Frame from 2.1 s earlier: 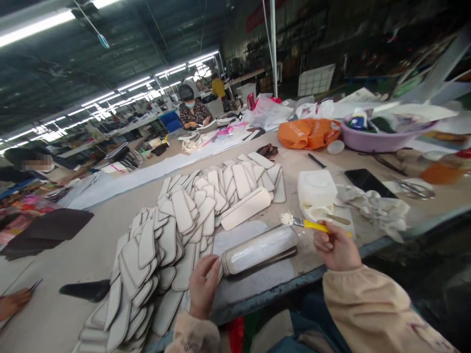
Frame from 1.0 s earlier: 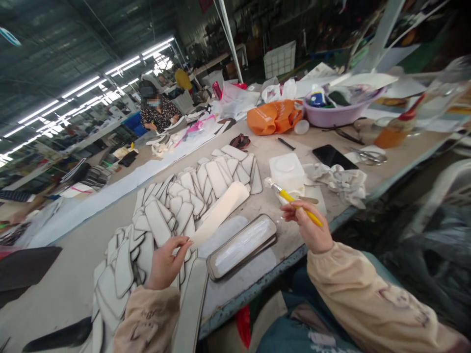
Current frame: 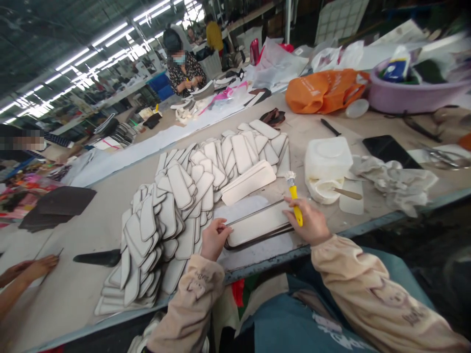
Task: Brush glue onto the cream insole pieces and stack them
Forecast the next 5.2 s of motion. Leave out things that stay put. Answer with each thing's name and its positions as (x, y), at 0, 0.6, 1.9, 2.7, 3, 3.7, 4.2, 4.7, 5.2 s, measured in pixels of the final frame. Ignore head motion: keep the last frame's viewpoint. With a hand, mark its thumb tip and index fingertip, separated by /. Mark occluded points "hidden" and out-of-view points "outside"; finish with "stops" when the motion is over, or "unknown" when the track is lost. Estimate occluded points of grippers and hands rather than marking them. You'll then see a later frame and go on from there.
yellow-handled glue brush: (295, 199) (292, 201) (261, 221) (297, 201) (298, 199) (299, 198) (305, 198) (303, 201) (292, 179)
thin cream insole strip: (259, 225) (257, 225) (258, 223) (257, 224) (260, 223) (267, 218) (278, 213) (279, 215) (265, 222)
dark-edged cream insole piece: (259, 226) (259, 226) (259, 226) (256, 225) (260, 224) (267, 219) (278, 214) (278, 216) (265, 223)
left hand: (231, 228)/(227, 222) (224, 239)/(226, 233) (228, 247)/(235, 242) (228, 242)/(228, 236) (231, 232)/(227, 222) (255, 221)/(254, 209) (271, 218)/(269, 210) (271, 218)/(271, 207) (260, 209)/(255, 211)
right hand: (286, 212)/(288, 206) (285, 213)/(283, 203) (262, 236)/(259, 232) (288, 213)/(289, 202) (286, 213)/(289, 204) (288, 213)/(290, 203) (293, 212)/(296, 205) (294, 214)/(293, 209) (277, 199)/(290, 188)

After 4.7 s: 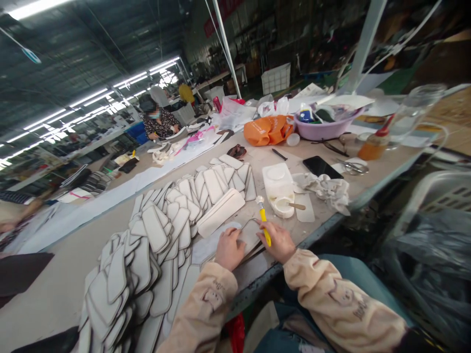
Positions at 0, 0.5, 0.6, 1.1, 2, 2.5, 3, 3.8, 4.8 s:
yellow-handled glue brush: (264, 221) (239, 206) (237, 207) (246, 200) (247, 205) (249, 206) stops
thin cream insole strip: (249, 237) (220, 257) (218, 264) (246, 263) (252, 273) (253, 266) (260, 278) (251, 280) (252, 277)
dark-edged cream insole piece: (249, 238) (225, 252) (223, 258) (244, 258) (250, 268) (252, 264) (258, 275) (251, 276) (252, 275)
left hand: (243, 242)/(242, 231) (219, 236)/(218, 239) (214, 237)/(214, 237) (244, 280)/(257, 268) (260, 298)/(261, 285) (266, 309)/(265, 286) (268, 314)/(269, 290) (252, 287)/(260, 279) (251, 281)/(259, 276)
right hand: (261, 234)/(258, 229) (230, 225)/(239, 214) (226, 222)/(236, 211) (235, 211)/(243, 201) (236, 217)/(245, 208) unknown

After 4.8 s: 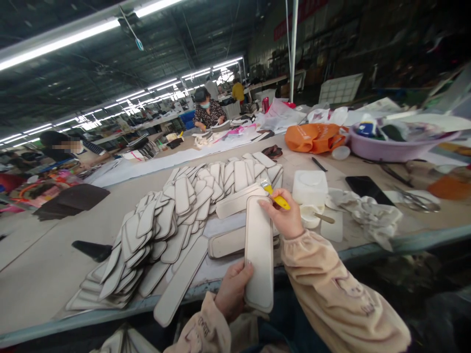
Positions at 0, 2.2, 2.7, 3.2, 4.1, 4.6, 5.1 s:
yellow-handled glue brush: (275, 195) hidden (266, 202) (233, 235) (288, 221) (233, 245) (278, 227)
thin cream insole strip: (259, 253) (142, 228) (135, 227) (146, 219) stops
dark-edged cream insole piece: (259, 254) (142, 229) (135, 228) (146, 220) stops
left hand: (254, 264)/(263, 266) (138, 223)/(145, 223) (141, 219)/(133, 222) (214, 258)/(217, 253) stops

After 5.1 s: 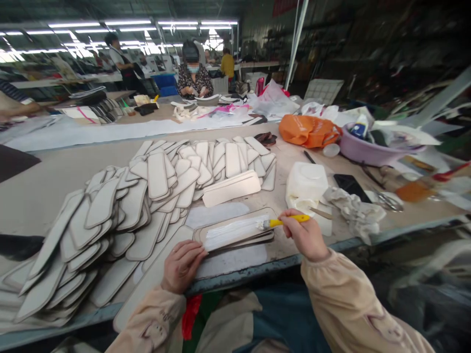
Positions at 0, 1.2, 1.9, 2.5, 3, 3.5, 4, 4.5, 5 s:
yellow-handled glue brush: (283, 222) (293, 212) (319, 193) (323, 192) (321, 192) (295, 193) (275, 209) (276, 209) (280, 209)
thin cream insole strip: (231, 187) (231, 187) (233, 187) (232, 186) (235, 178) (247, 215) (238, 227) stops
left hand: (203, 253)/(206, 251) (202, 254)/(205, 251) (210, 199)/(201, 201) (202, 197)/(199, 192) (198, 188)/(194, 189) (210, 227)/(203, 223) (203, 235)/(199, 229) (203, 258)/(206, 245) (205, 254)/(210, 248)
right hand: (282, 216)/(281, 224) (292, 209)/(289, 214) (328, 192)/(324, 193) (330, 191)/(323, 193) (319, 193)/(315, 190) (279, 206)/(290, 199) (267, 220)/(271, 211) (268, 219)/(272, 210) (272, 215)/(277, 209)

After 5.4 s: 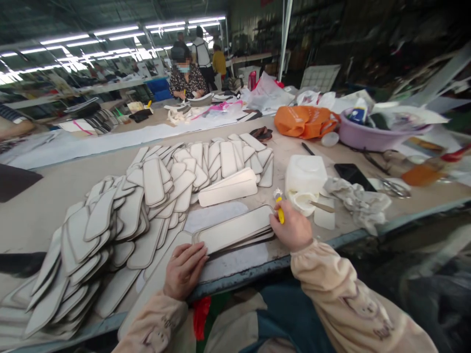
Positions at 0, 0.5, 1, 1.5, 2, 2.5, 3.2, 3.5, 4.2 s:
yellow-handled glue brush: (280, 207) (279, 207) (278, 205) (251, 221) (283, 202) (280, 201) (294, 193) (297, 197) (291, 203)
thin cream insole strip: (235, 228) (235, 229) (234, 228) (235, 229) (238, 228) (236, 229) (270, 266) (278, 270) (275, 289)
dark-edged cream insole piece: (235, 229) (235, 229) (235, 229) (235, 229) (238, 229) (236, 229) (259, 260) (267, 262) (267, 283)
left hand: (202, 257)/(209, 251) (202, 257)/(209, 250) (202, 257)/(209, 250) (202, 257)/(209, 250) (203, 260)/(209, 251) (206, 236)/(204, 217) (244, 255)/(253, 256) (259, 297)/(267, 289) (263, 318)/(266, 304)
right hand: (275, 215)/(276, 209) (276, 215)/(275, 210) (275, 214)/(274, 212) (244, 238)/(247, 230) (270, 214)/(276, 207) (267, 212)/(277, 205) (276, 201)/(291, 195) (278, 208)/(292, 199) (276, 211)/(287, 203)

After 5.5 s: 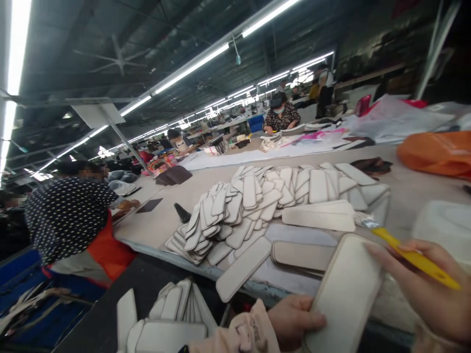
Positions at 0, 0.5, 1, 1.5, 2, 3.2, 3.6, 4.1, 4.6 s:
yellow-handled glue brush: (408, 255) (404, 250) (400, 245) (325, 248) (317, 250) (341, 261) (356, 258) (341, 254) (356, 263)
thin cream insole strip: (346, 297) (267, 244) (222, 201) stops
dark-edged cream insole piece: (346, 298) (267, 245) (222, 202) stops
left hand: (327, 322)/(339, 321) (264, 240)/(266, 238) (226, 197)/(222, 197) (277, 264)/(283, 260) stops

